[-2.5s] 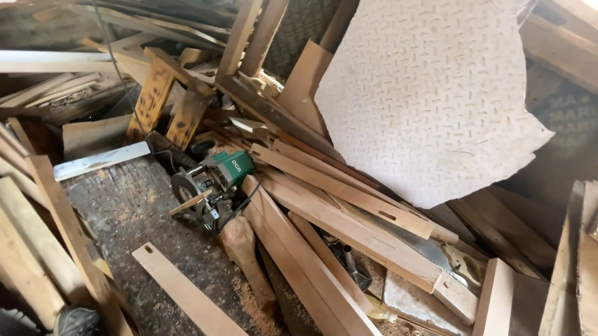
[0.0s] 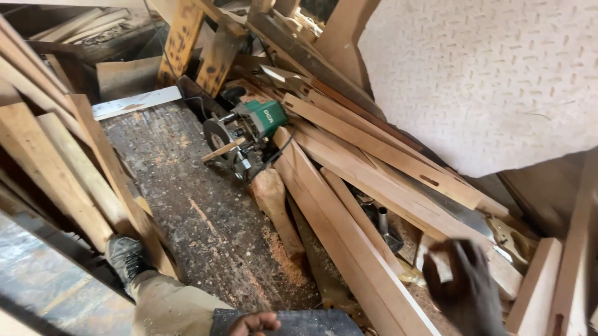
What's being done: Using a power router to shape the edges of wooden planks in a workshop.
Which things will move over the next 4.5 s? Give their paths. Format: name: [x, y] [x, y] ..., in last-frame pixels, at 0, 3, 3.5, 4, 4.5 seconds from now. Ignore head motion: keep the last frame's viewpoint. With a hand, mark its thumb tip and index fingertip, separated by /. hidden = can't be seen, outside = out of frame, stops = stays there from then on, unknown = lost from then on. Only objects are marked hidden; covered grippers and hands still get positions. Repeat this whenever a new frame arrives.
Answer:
green power router: [249, 131] [249, 131] [249, 131] [249, 131] [263, 116]
plain wooden plank: hidden hidden [176, 166] [142, 150] [142, 150]

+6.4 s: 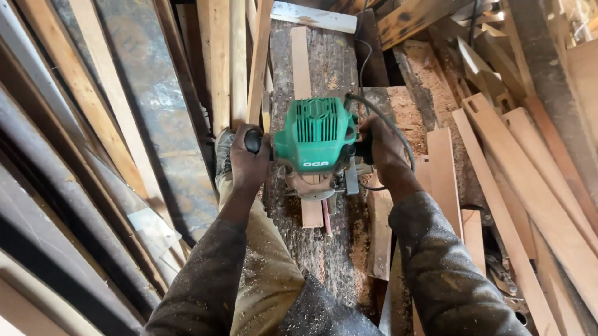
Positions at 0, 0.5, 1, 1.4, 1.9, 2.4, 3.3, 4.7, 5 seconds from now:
green power router: [316, 145] [313, 147] [304, 148] [307, 147] [311, 144] [311, 144] [319, 150] [318, 151] [322, 155]
wooden mallet: [378, 224] [378, 224] [378, 224] [378, 224] [378, 224] [398, 207] [504, 271] stops
left hand: [265, 131]/[262, 134] [263, 138]/[257, 138] [255, 136]/[251, 139] [262, 139]/[255, 134] [261, 139]/[255, 135] [259, 139]/[253, 134] [259, 145]/[254, 144] [251, 137]/[260, 138] [257, 142]/[266, 142]
right hand: [361, 122]/[358, 133] [394, 128]/[397, 119] [438, 131]/[446, 135] [355, 233]/[389, 206] [409, 236]/[426, 217] [363, 199]/[386, 199] [357, 136]/[350, 139] [374, 137]/[370, 129] [370, 142]/[368, 141]

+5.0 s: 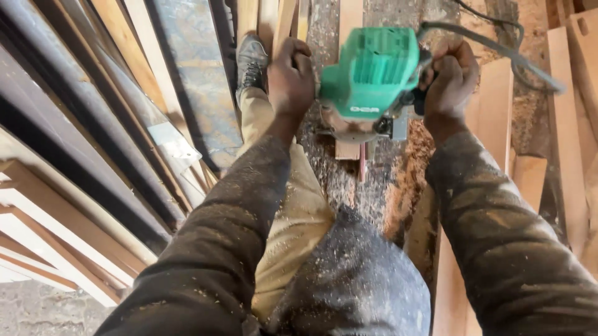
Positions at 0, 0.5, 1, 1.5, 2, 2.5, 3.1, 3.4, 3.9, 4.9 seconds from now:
green power router: [371, 82] [372, 75] [376, 77] [374, 88] [373, 81] [372, 82] [378, 77] [373, 87] [376, 81] [363, 47]
left hand: [298, 54]/[309, 54] [298, 45]/[307, 43] [300, 46]/[312, 45] [308, 52]/[317, 61] [306, 46]/[315, 52] [304, 50]/[312, 51] [306, 49]/[316, 52] [310, 55]/[317, 60] [314, 49]/[323, 58] [298, 9]/[304, 22]
right hand: [442, 67]/[441, 65] [445, 61]/[444, 62] [460, 50]/[451, 57] [448, 55]/[440, 73] [456, 46]/[446, 59] [456, 49]/[447, 62] [455, 60]/[452, 58] [452, 61]/[446, 62] [448, 57]/[444, 60] [444, 18]/[441, 18]

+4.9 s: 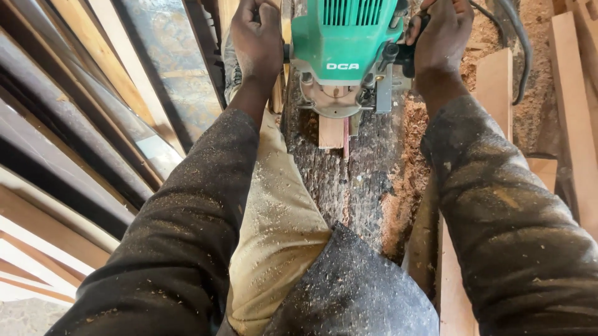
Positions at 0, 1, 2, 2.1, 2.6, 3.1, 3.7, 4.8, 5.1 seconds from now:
green power router: [344, 45] [345, 60] [341, 40] [342, 43] [343, 66] [343, 60] [345, 45] [344, 37] [343, 41]
left hand: [266, 7]/[275, 22] [271, 27]/[280, 39] [271, 4]/[265, 13] [271, 2]/[266, 11] [261, 30]/[267, 43] [267, 31]/[275, 39] [270, 19]/[278, 28] [271, 3]/[277, 16] [266, 4]/[274, 14]
right hand: [435, 6]/[431, 6] [426, 28]/[414, 33] [439, 5]/[428, 1] [436, 6]/[427, 3] [432, 32]/[422, 32] [423, 34]/[415, 33] [425, 24]/[416, 25] [428, 7]/[425, 4] [427, 12]/[418, 14]

